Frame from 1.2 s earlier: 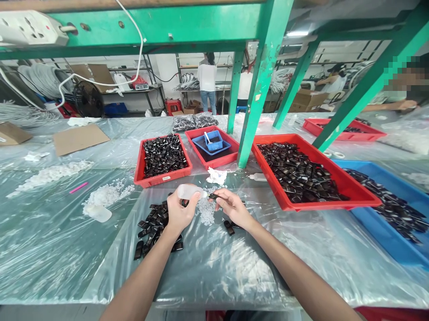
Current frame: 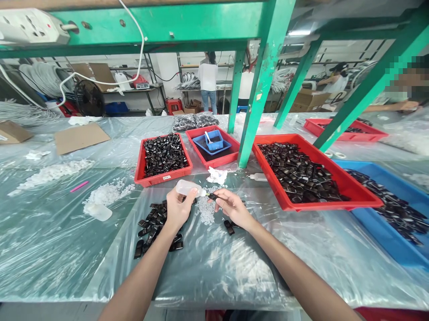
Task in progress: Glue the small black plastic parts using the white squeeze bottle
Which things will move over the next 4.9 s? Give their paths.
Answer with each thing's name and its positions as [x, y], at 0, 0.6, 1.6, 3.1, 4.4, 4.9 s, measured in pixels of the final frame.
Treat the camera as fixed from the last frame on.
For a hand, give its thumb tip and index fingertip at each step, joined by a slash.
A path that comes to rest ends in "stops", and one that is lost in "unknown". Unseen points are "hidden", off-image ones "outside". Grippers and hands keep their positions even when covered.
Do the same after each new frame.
white squeeze bottle: [189, 189] [177, 183] [178, 183] [182, 185] stops
left hand: [196, 187]/[197, 189] [182, 178]/[183, 187] [182, 177]/[182, 184] [186, 182]/[188, 188] [187, 182]/[191, 187] [188, 183]/[192, 186]
right hand: [215, 199]/[213, 197] [217, 197]/[215, 194] [222, 203]/[221, 212] [215, 199]/[217, 195] stops

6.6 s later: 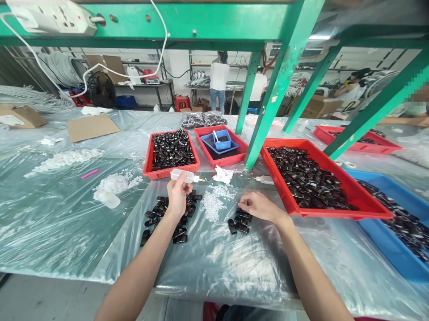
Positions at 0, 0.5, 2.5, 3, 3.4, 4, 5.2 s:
right hand: [239, 203]/[243, 211] [219, 199]/[216, 200] [238, 186]/[233, 187] [239, 186]/[238, 188] [239, 191]/[238, 186] [227, 193]/[232, 193] [239, 191]/[234, 188]

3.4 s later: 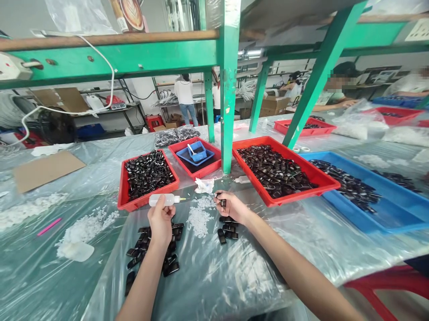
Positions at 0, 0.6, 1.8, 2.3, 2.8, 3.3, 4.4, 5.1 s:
small black plastic part: [221, 198] [219, 200] [216, 199] [216, 199] [215, 200] [213, 206] [220, 199] [225, 199]
right hand: [218, 198]/[218, 194] [208, 203]/[214, 201] [219, 198]/[214, 196] [220, 199]/[214, 196] [216, 198]/[211, 198] [208, 207]/[207, 209] [218, 197]/[217, 192] [223, 189]/[223, 194]

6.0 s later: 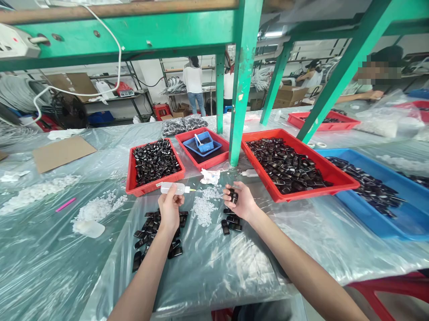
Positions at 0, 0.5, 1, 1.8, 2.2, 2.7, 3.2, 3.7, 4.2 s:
small black plastic part: [233, 195] [226, 196] [231, 194] [237, 192] [239, 191] [236, 190] [238, 185] [241, 187] [216, 190]
right hand: [232, 185]/[231, 185] [224, 193]/[226, 182] [226, 186]/[227, 186] [236, 196]/[224, 186] [238, 187]/[237, 180] [241, 194]/[238, 190] [237, 189]/[238, 182] [240, 191]/[237, 187] [217, 194]/[217, 190]

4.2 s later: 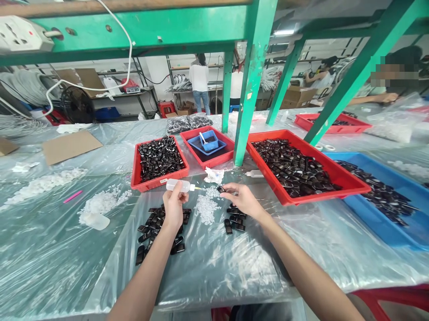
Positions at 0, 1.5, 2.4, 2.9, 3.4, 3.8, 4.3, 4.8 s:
white squeeze bottle: [178, 185] [188, 188] [187, 189] [188, 190] [187, 190] [185, 188] [179, 186] [180, 186]
small black plastic part: [221, 189] [214, 198] [213, 198] [213, 198] [214, 198] [214, 197] [213, 199] [237, 203]
left hand: [182, 180]/[183, 188] [194, 185]/[195, 194] [196, 187]/[196, 190] [195, 188]/[196, 190] [194, 187]/[195, 192] [190, 185]/[192, 190] [183, 182]/[185, 189] [184, 181]/[186, 189]
right hand: [221, 193]/[221, 190] [212, 201]/[210, 200] [212, 201]/[211, 200] [212, 201]/[210, 199] [213, 201]/[211, 199] [212, 201]/[214, 200] [211, 203]/[219, 202] [229, 208]/[237, 209]

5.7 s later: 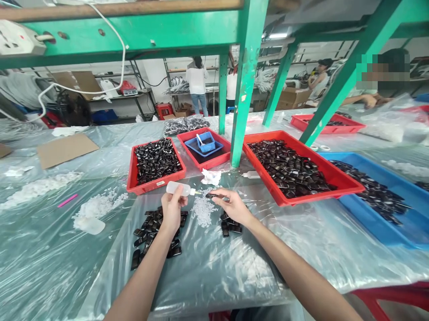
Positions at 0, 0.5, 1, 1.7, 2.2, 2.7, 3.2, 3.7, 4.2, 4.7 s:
small black plastic part: [212, 195] [209, 196] [208, 198] [207, 197] [208, 197] [209, 197] [209, 197] [217, 196] [229, 205] [233, 208]
right hand: [211, 198]/[207, 195] [210, 200]/[207, 196] [209, 201]/[205, 198] [210, 197]/[204, 196] [209, 202]/[207, 195] [209, 201]/[206, 196] [209, 201]/[206, 196] [218, 201]/[213, 196] [225, 210]/[225, 209] [229, 212]/[233, 210]

